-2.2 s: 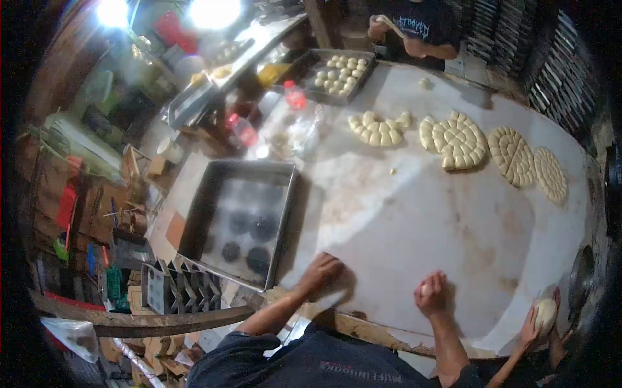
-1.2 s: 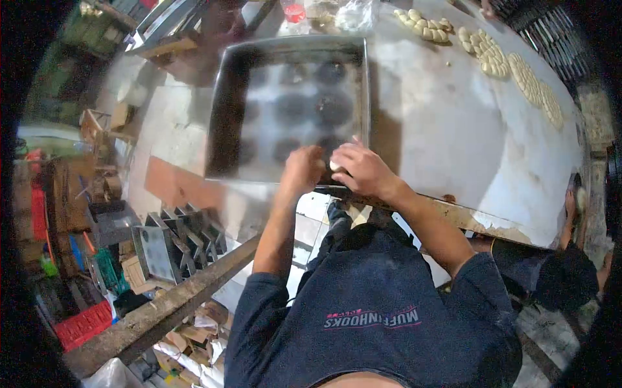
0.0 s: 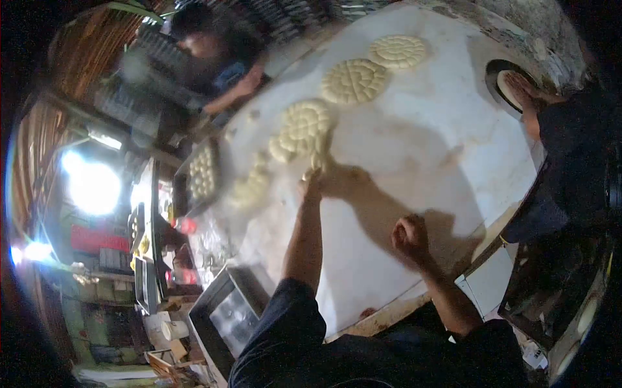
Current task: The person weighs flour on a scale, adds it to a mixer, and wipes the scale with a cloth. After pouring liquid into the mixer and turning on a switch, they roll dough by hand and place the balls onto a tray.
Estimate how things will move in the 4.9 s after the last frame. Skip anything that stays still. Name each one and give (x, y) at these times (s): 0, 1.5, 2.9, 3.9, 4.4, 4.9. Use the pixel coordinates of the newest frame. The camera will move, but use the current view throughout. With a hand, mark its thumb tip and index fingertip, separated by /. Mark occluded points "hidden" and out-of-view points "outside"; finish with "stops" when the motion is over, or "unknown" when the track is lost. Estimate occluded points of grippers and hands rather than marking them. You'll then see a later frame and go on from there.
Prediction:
small dough ball: (309, 177) (309, 271) hidden hidden (263, 344) (263, 344)
small dough ball: hidden (382, 236) (268, 332) stops
small dough ball: hidden hidden hidden (290, 198) (305, 313) (299, 295)
small dough ball: hidden hidden hidden hidden (338, 290) (407, 239)
left hand: (315, 165)/(315, 167) (316, 265)/(313, 262) (254, 329)/(234, 317) (288, 189)/(289, 195) (308, 303)/(301, 301) (322, 281)/(306, 279)
right hand: (397, 225)/(400, 226) (369, 237)/(370, 232) (284, 316)/(282, 310) (406, 189)/(411, 192) (331, 292)/(342, 278) (392, 240)/(399, 233)

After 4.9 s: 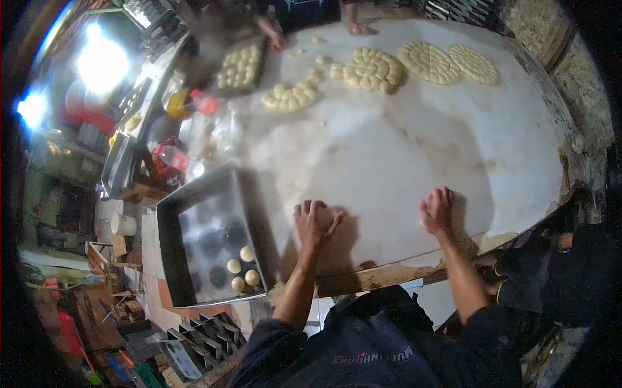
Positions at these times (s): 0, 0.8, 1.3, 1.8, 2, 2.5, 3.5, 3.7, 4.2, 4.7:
small dough ball: (313, 219) (309, 239) (310, 257) (228, 245) hidden hidden (230, 244) stops
small dough ball: (431, 211) (430, 205) (432, 215) (240, 236) hidden hidden (242, 236) stops
small dough ball: hidden hidden hidden hidden hidden (328, 69) (324, 241) (302, 256) (356, 224) (354, 226)
small dough ball: hidden hidden hidden hidden hidden hidden (348, 233) (396, 227) (404, 222) (419, 216)
left hand: (340, 215)/(323, 206) (325, 229)/(326, 224) (305, 260)/(301, 242) (231, 249)/(214, 230) (246, 217)/(226, 192) (333, 68)/(326, 67) (329, 231)/(324, 222) (317, 241)/(313, 237) (364, 224)/(356, 213) (355, 225)/(355, 215)
right hand: (422, 204)/(429, 202) (422, 193)/(424, 190) (414, 212)/(413, 207) (237, 243)/(232, 235) (321, 227)/(324, 221) (442, 201)/(446, 204) (344, 234)/(352, 222) (396, 226)/(399, 219) (401, 215)/(407, 207) (413, 202)/(414, 199)

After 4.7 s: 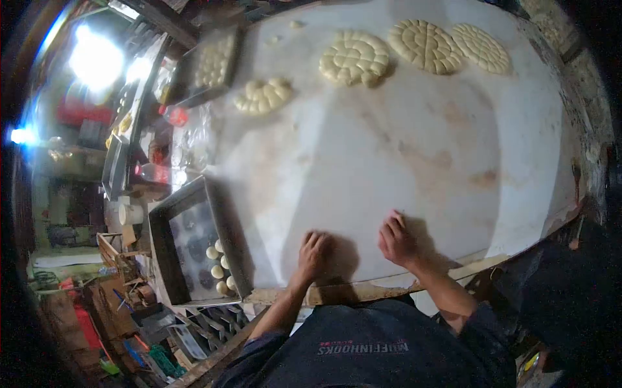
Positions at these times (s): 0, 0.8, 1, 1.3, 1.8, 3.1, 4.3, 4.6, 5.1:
small dough ball: (317, 249) (199, 245) (204, 237) hidden hidden (206, 234) stops
small dough ball: (393, 238) (318, 231) (218, 230) hidden hidden (216, 228) stops
small dough ball: hidden hidden hidden hidden (362, 86) (279, 264) (265, 225) (293, 256) (201, 218)
small dough ball: hidden hidden hidden hidden hidden (388, 248) (397, 197) (377, 229) (214, 215)
left hand: (325, 242)/(324, 232) (209, 247)/(201, 233) (209, 239)/(204, 226) (216, 230)/(199, 209) (388, 78)/(373, 65) (275, 261)/(273, 256) (284, 222)/(281, 215) (297, 252)/(300, 240) (205, 217)/(199, 205)
right hand: (387, 222)/(389, 219) (300, 234)/(303, 227) (201, 246)/(197, 235) (258, 246)/(259, 239) (434, 219)/(437, 222) (390, 257)/(393, 251) (385, 194)/(387, 189) (365, 222)/(364, 219) (197, 229)/(192, 219)

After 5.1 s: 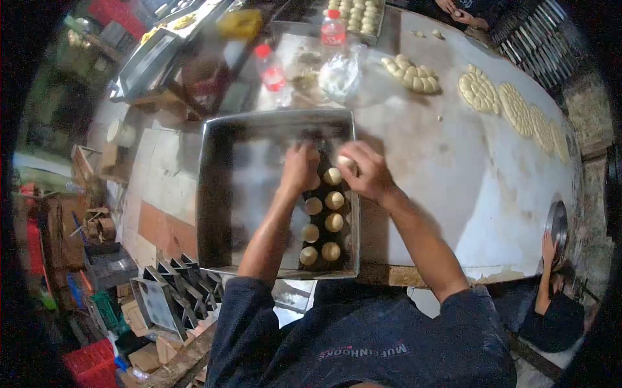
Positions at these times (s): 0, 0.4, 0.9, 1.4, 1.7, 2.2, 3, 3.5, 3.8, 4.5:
small dough ball: hidden hidden (460, 86) (439, 129) (443, 216) (403, 211) (440, 195) (435, 182) (416, 229) hidden
small dough ball: hidden hidden hidden hidden hidden (467, 235) (488, 222) (492, 209) (490, 236) (332, 135)
left hand: (312, 159)/(310, 141) (417, 135)/(410, 110) (477, 86)/(464, 83) (445, 122)/(425, 116) (447, 205)/(448, 201) (412, 212)/(405, 205) (450, 199)/(449, 194) (445, 186)/(447, 182) (415, 225)/(423, 210) (353, 133)/(344, 107)
right hand: (347, 168)/(347, 153) (450, 201)/(451, 201) (504, 229)/(505, 233) (508, 219)/(509, 224) (452, 225)/(452, 227) (482, 235)/(480, 235) (493, 217)/(495, 215) (495, 197)/(496, 197) (486, 227)/(486, 227) (396, 168)/(399, 162)

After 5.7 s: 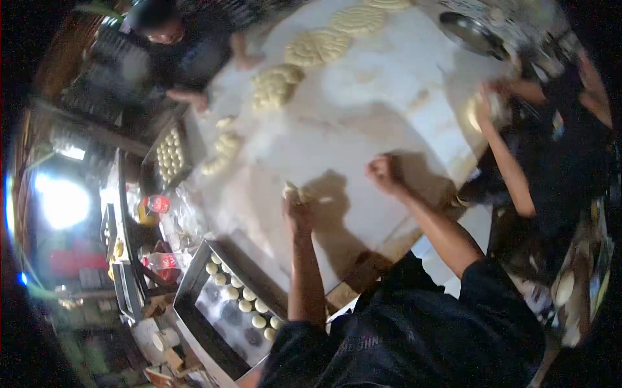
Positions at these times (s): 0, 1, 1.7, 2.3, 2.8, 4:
small dough ball: (293, 194) (328, 231) (282, 249) (261, 322) (261, 343) (261, 343)
small dough ball: hidden (362, 206) (375, 160) (328, 219) (248, 327) (248, 327)
left hand: (287, 189)/(289, 181) (334, 224)/(325, 217) (293, 238)/(288, 233) (263, 326)/(248, 312) (250, 335)/(222, 326) (292, 168)/(290, 166)
right hand: (367, 169)/(372, 171) (354, 199)/(358, 194) (361, 157)/(360, 155) (313, 228)/(315, 226) (249, 304)/(245, 301) (376, 155)/(381, 158)

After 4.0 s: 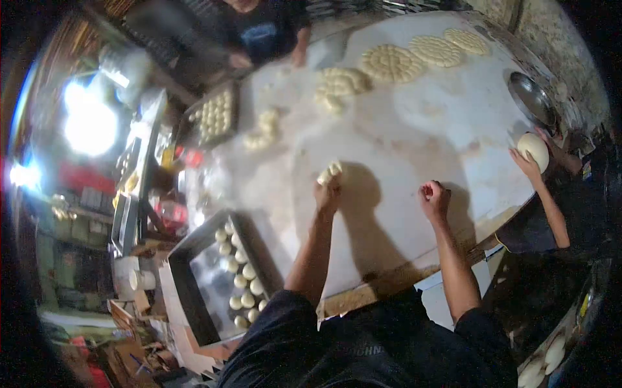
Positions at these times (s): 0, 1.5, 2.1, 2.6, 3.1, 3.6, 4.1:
small dough ball: (327, 177) (339, 225) (343, 266) (227, 287) stops
small dough ball: hidden (397, 206) (398, 211) (221, 272) stops
small dough ball: hidden hidden hidden hidden hidden (324, 97) (335, 171)
left hand: (336, 171)/(334, 169) (347, 221)/(344, 215) (344, 264)/(344, 253) (227, 285)/(213, 276) (279, 199)/(268, 184) (330, 89)/(329, 93) (326, 162)/(336, 160)
right hand: (416, 187)/(420, 191) (391, 197)/(393, 193) (386, 211)/(388, 206) (210, 282)/(205, 273) (383, 218)/(387, 217) (444, 202)/(447, 202) (441, 201)/(443, 206)

